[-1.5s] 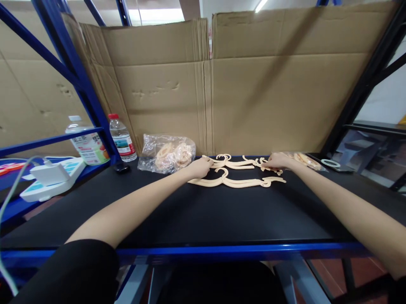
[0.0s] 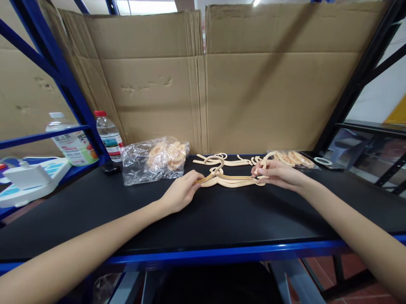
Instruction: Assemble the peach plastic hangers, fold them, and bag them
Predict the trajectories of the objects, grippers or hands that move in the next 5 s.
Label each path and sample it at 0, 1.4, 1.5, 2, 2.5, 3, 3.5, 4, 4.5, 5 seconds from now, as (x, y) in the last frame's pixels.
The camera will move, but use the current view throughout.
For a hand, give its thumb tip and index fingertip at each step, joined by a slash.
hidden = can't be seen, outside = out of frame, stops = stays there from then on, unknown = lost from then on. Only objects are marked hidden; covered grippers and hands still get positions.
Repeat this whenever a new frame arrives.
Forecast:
peach plastic hanger: (218, 174) (216, 167) (215, 164) (207, 161) (219, 182) stops
peach hanger end piece: (265, 161) (261, 163) (262, 162) (264, 163) (265, 185) stops
left hand: (199, 183)/(203, 182) (199, 183)/(206, 182) (200, 182)/(206, 179) (199, 178)/(200, 175) (200, 190)/(201, 191) (196, 185)/(200, 186) (191, 178)/(194, 178) (192, 181)/(195, 183) (192, 181)/(197, 181) (198, 167)/(203, 164)
right hand: (257, 171)/(259, 172) (252, 178)/(258, 173) (251, 174)/(257, 171) (266, 160)/(263, 159) (268, 187)/(270, 185) (268, 184)/(269, 182) (265, 161)/(267, 164) (263, 165)/(264, 168) (267, 163)/(267, 166) (264, 164)/(260, 163)

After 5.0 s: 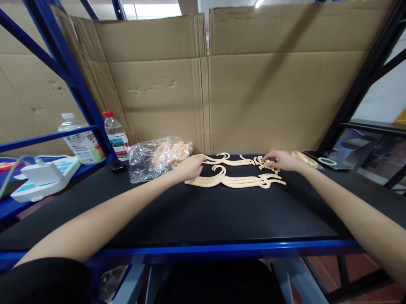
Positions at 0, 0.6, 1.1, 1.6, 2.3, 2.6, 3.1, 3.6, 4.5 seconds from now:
peach plastic hanger: (223, 161) (223, 160) (218, 152) (221, 165) (218, 164) (218, 164) (216, 171) (218, 174) (217, 166)
peach hanger end piece: hidden hidden (269, 160) (270, 157) (251, 155) (257, 155) (265, 162) (261, 168) (261, 164)
left hand: (201, 166)/(206, 163) (210, 160)/(210, 161) (203, 163)/(203, 164) (204, 180)/(204, 179) stops
right hand: (266, 164)/(263, 163) (264, 161)/(261, 165) (272, 159)/(266, 159) (270, 155)/(264, 157) (260, 158)/(258, 159) (258, 165)/(256, 158) (256, 171)/(257, 170) (256, 178)/(258, 178) (250, 177)/(256, 174)

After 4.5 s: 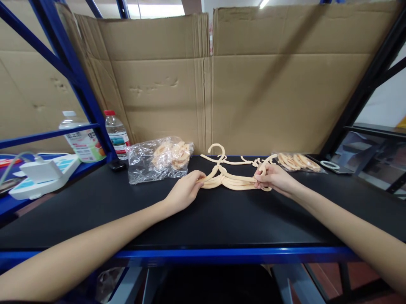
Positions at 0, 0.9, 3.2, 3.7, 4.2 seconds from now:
peach plastic hanger: (218, 167) (225, 185) (222, 179) stops
peach hanger end piece: (264, 166) (274, 189) (270, 184) stops
left hand: (202, 182)/(205, 181) (207, 190)/(205, 192) unknown
right hand: (252, 179)/(258, 177) (275, 190)/(275, 187) (273, 161)/(273, 164) (274, 159)/(273, 163) (261, 161)/(260, 162)

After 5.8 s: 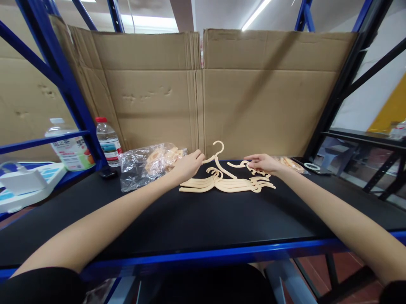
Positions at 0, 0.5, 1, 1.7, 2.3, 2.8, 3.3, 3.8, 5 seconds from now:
peach plastic hanger: (216, 158) (211, 168) (215, 179) (214, 182) (214, 182) (213, 180) stops
peach hanger end piece: (241, 165) (261, 163) (256, 170) (251, 176) (253, 166) (255, 169) (252, 173) (252, 171) (261, 185)
left hand: (201, 162)/(201, 163) (199, 179)/(202, 175) (200, 188)/(205, 186) (200, 188)/(205, 186) (201, 189)/(206, 189) (202, 188)/(206, 189) (202, 189)/(208, 188) (202, 188)/(208, 187) (202, 192)/(200, 192)
right hand: (247, 166)/(245, 164) (250, 171)/(252, 172) (249, 183)/(251, 181) (248, 185)/(252, 184) (246, 178)/(250, 175) (249, 179)/(251, 179) (247, 181)/(250, 181) (246, 181)/(252, 181) (261, 185)/(261, 184)

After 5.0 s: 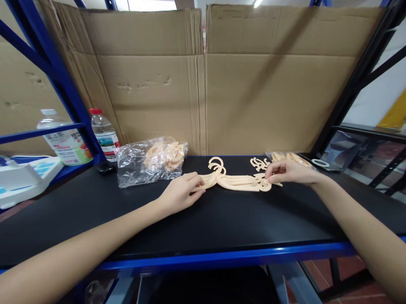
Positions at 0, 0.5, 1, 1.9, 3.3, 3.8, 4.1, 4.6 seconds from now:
peach plastic hanger: (217, 178) (217, 178) (217, 178) (217, 178) (216, 175) (217, 163) stops
peach plastic hanger: (218, 181) (218, 181) (218, 181) (218, 181) (216, 179) (217, 166) stops
peach plastic hanger: (218, 175) (218, 184) (218, 186) (216, 186) (215, 182) (216, 169) stops
peach plastic hanger: (216, 175) (216, 175) (216, 175) (216, 175) (216, 172) (217, 161) stops
pile of small peach hanger parts: (260, 164) (260, 164) (260, 164) (262, 161) (252, 157) stops
left hand: (203, 189)/(201, 189) (201, 191)/(203, 190) (207, 193)/(208, 179) (207, 194)/(207, 179) (204, 186)/(206, 175) (207, 172)/(208, 163) (204, 174)/(208, 165) (190, 177)/(184, 162)
right hand: (268, 182)/(267, 181) (266, 186)/(268, 185) (243, 188)/(240, 173) (260, 165)/(254, 162) (229, 188)/(234, 172) (228, 171)/(234, 162) (229, 172)/(235, 162) (233, 171)/(230, 161)

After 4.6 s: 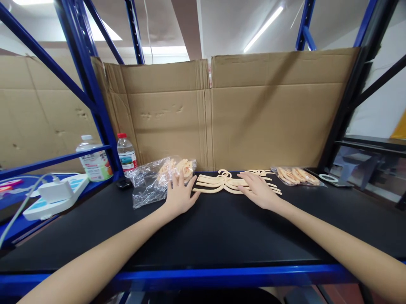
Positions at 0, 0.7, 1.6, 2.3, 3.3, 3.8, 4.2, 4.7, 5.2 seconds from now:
clear plastic bag of peach parts: (163, 179) (168, 180) (174, 189) (175, 169) stops
left hand: (199, 192)/(194, 178) (201, 188)/(199, 187) (169, 196)/(161, 196) (166, 157)/(164, 160) (205, 195)/(207, 187) (205, 195)/(208, 185) (205, 194)/(208, 185) (204, 195)/(210, 187) (205, 196)/(213, 189)
right hand: (239, 187)/(237, 176) (234, 185)/(229, 183) (182, 221)/(187, 224) (228, 198)/(225, 200) (269, 173)/(266, 174) (242, 194)/(238, 182) (249, 188)/(242, 178) (263, 171)/(260, 173) (261, 165)/(257, 168)

